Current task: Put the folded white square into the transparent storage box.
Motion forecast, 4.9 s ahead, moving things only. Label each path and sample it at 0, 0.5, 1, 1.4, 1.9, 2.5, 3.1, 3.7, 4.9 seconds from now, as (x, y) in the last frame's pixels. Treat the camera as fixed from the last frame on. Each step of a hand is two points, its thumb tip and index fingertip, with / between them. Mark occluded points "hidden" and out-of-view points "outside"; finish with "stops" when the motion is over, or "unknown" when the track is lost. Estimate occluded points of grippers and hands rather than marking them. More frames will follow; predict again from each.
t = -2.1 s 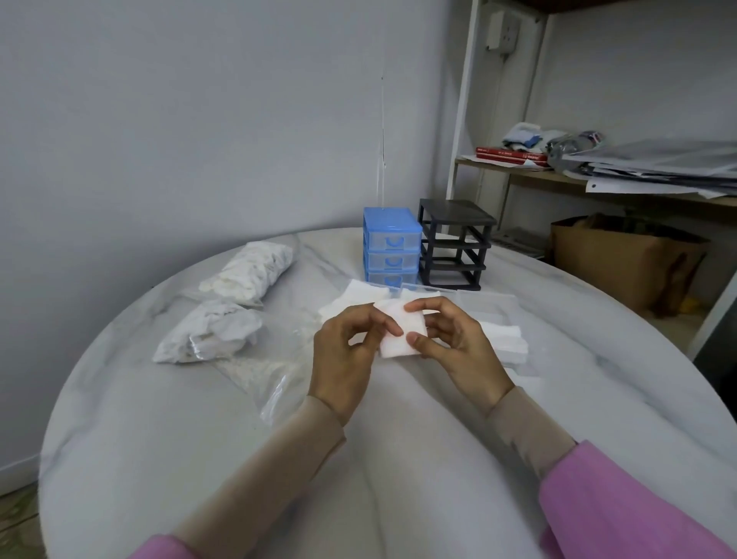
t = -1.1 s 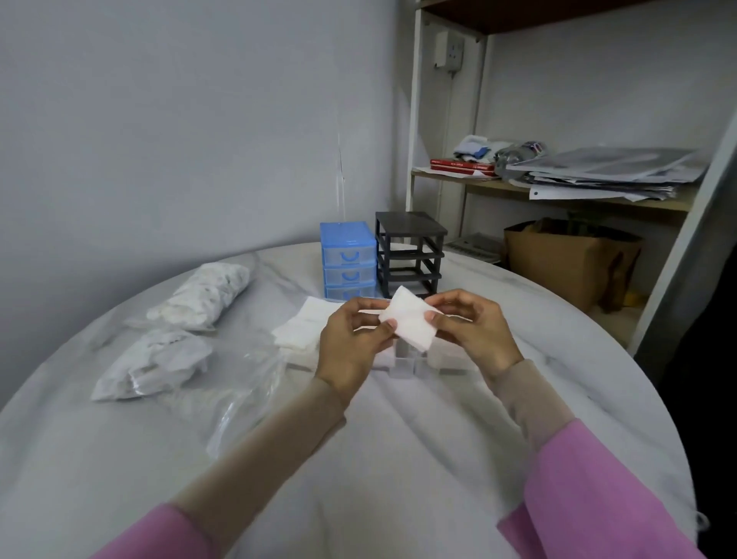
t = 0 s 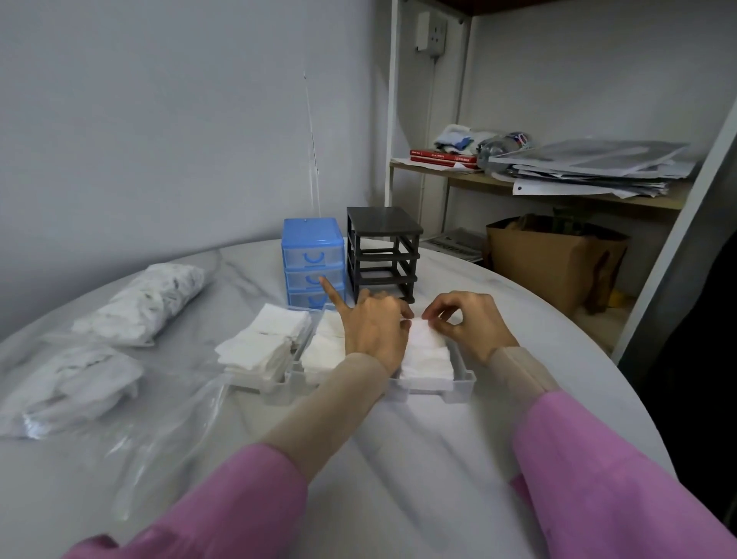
clear plastic bag of cotton pads: (104, 401) (104, 401) (104, 401) (104, 401) (122, 409) (162, 405) (181, 425) (197, 439) (219, 425)
bunch of loose white cotton pads: hidden hidden hidden hidden hidden hidden (192, 432) (219, 443) (252, 450)
left hand: (409, 314)/(410, 306) (393, 310)/(401, 299) (268, 329)/(298, 326) (70, 350)/(87, 326) (107, 390)/(80, 383) (139, 366)/(102, 387) (169, 392)/(151, 413) (186, 412)/(177, 423) (142, 439)/(211, 336)
right hand: (431, 319)/(422, 316) (437, 319)/(421, 312) (340, 372)/(314, 378) (224, 420)/(202, 418) (219, 412)/(196, 410) (209, 420)/(194, 410) (221, 435)/(223, 401) (215, 449)/(224, 409) (238, 450)/(224, 416)

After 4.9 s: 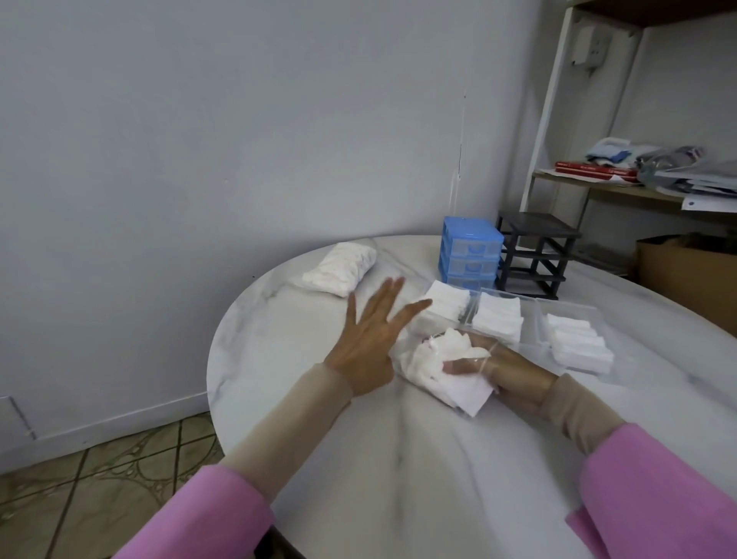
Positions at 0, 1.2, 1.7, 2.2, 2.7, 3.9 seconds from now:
clear plastic bag of cotton pads: (424, 352) (372, 329) stops
bunch of loose white cotton pads: (451, 371) (539, 388) (532, 387) (527, 386) stops
crumpled white cotton pad: hidden hidden (565, 440) (542, 473) stops
folded white cotton square: hidden hidden (535, 322) (530, 313) (533, 326) (516, 321)
left hand: (374, 349)/(425, 289) (456, 329)/(496, 313) (499, 323)/(514, 318) (497, 308)/(505, 309) (512, 311)/(524, 312) (501, 315)/(499, 306)
right hand: (438, 370)/(429, 346) (534, 358)/(525, 337) (536, 335)/(533, 308) (530, 310)/(528, 296) (525, 312)/(529, 301) (520, 318)/(525, 309)

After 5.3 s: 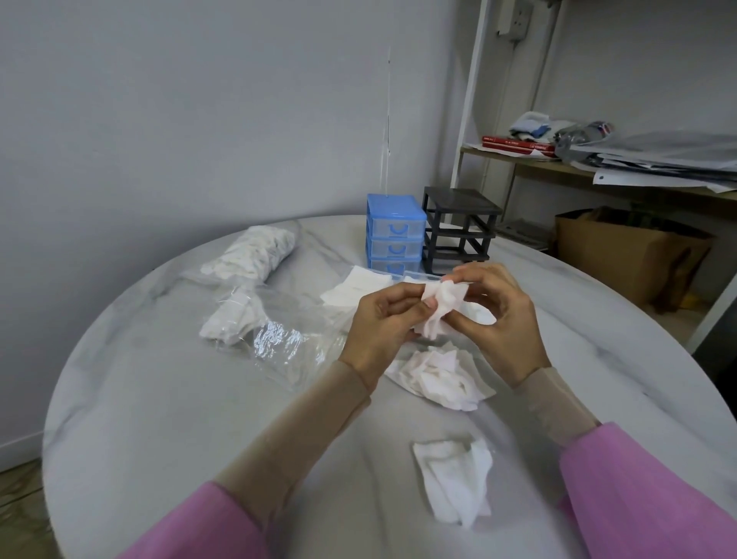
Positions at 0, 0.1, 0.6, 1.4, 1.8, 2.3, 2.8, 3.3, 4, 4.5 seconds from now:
left hand: (434, 303)/(437, 290) (430, 301)/(435, 292) (398, 308)/(407, 303) (439, 300)/(423, 302) (433, 305)/(426, 311) (415, 306)/(409, 274) (412, 302)/(416, 287) (417, 289)/(427, 287) (414, 295)/(402, 281) (433, 313)/(432, 292)
right hand: (436, 304)/(446, 275) (435, 303)/(451, 282) (455, 291)/(480, 281) (441, 304)/(455, 284) (441, 304)/(449, 294) (463, 284)/(463, 270) (441, 298)/(441, 286) (438, 299)/(441, 293) (440, 301)/(466, 295) (441, 311)/(435, 284)

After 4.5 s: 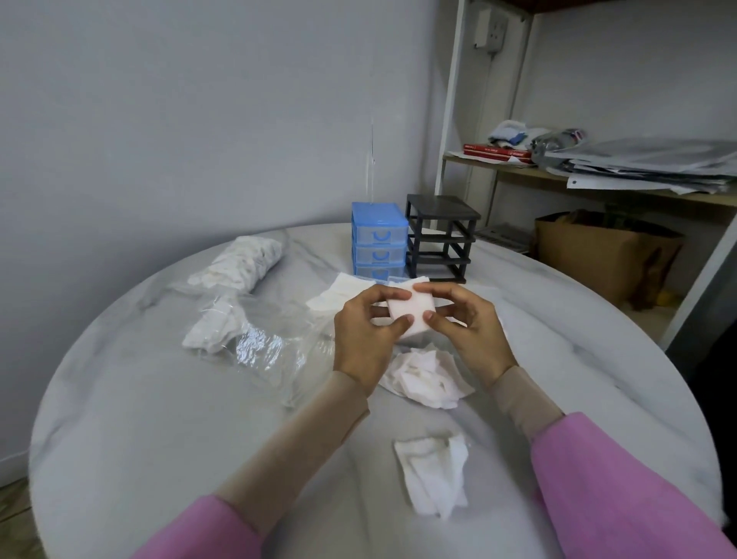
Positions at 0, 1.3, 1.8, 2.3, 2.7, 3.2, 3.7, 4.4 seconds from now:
folded white cotton square: (411, 307) (478, 283) (476, 297) (473, 306) stops
left hand: (413, 315)/(412, 295) (441, 289)/(467, 278) (449, 307)/(471, 297) (465, 310)/(471, 302) (466, 314)/(468, 304) (459, 293)/(479, 288) (412, 329)/(437, 332) (407, 312)/(419, 317)
right hand: (422, 313)/(414, 287) (493, 275)/(492, 266) (485, 281)/(483, 278) (480, 304)/(475, 298) (480, 304)/(474, 295) (487, 299)/(473, 293) (441, 350)/(429, 340) (437, 332)/(434, 320)

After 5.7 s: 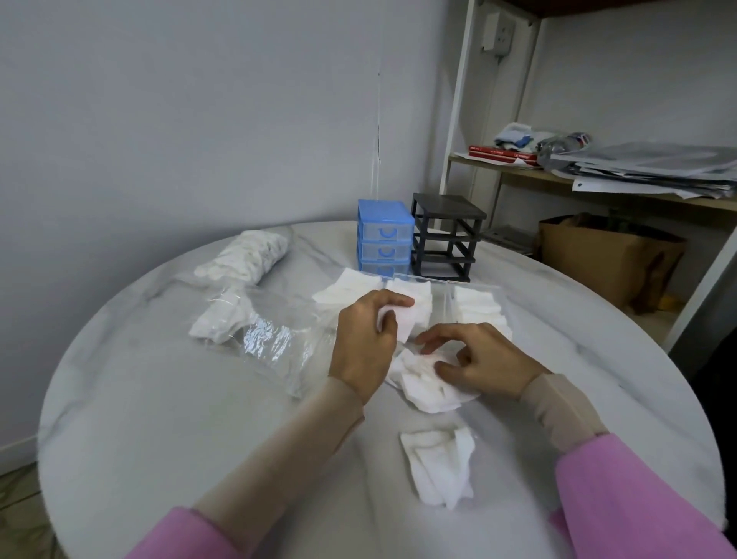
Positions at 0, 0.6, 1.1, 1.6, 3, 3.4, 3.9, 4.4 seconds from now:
folded white cotton square: (397, 322) (392, 320) (409, 312) (410, 328) (410, 335) (415, 326) (420, 319) (421, 319)
white cotton pad: hidden (438, 353) (445, 323) (413, 329) (411, 336) (424, 339) (429, 317) (434, 314)
left hand: (382, 314)/(409, 303) (385, 322)/(402, 296) (397, 321)/(394, 296) (398, 313)/(410, 299) (406, 315)/(415, 306) (402, 307)/(412, 304) (401, 304)/(412, 299) (406, 303)/(414, 301)
right hand: (436, 362)/(413, 344) (439, 342)/(443, 338) (449, 313)/(462, 309) (424, 332)/(423, 311) (419, 333)/(410, 308) (416, 342)/(420, 330) (425, 325)/(438, 320) (430, 328)/(451, 324)

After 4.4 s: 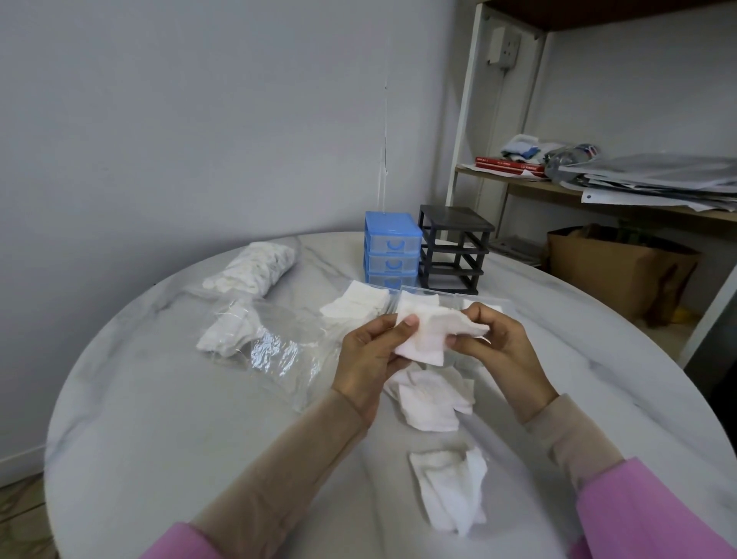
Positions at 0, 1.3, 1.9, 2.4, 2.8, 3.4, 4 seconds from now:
folded white cotton square: (430, 334) (430, 333) (427, 345) (427, 352) (440, 333) (508, 320) (501, 338)
white cotton pad: (443, 330) (431, 335) (428, 347) (428, 353) (441, 334) (509, 322) (501, 338)
left hand: (415, 319)/(422, 316) (409, 308)/(428, 311) (425, 331)/(433, 325) (424, 340)/(424, 339) (428, 338)/(417, 323) (447, 319)/(464, 318) (487, 333)/(497, 329)
right hand: (438, 344)/(460, 340) (424, 352)/(436, 348) (439, 331)/(446, 322) (438, 340)/(447, 330) (455, 328)/(466, 323) (527, 321)/(529, 316) (512, 331)/(502, 323)

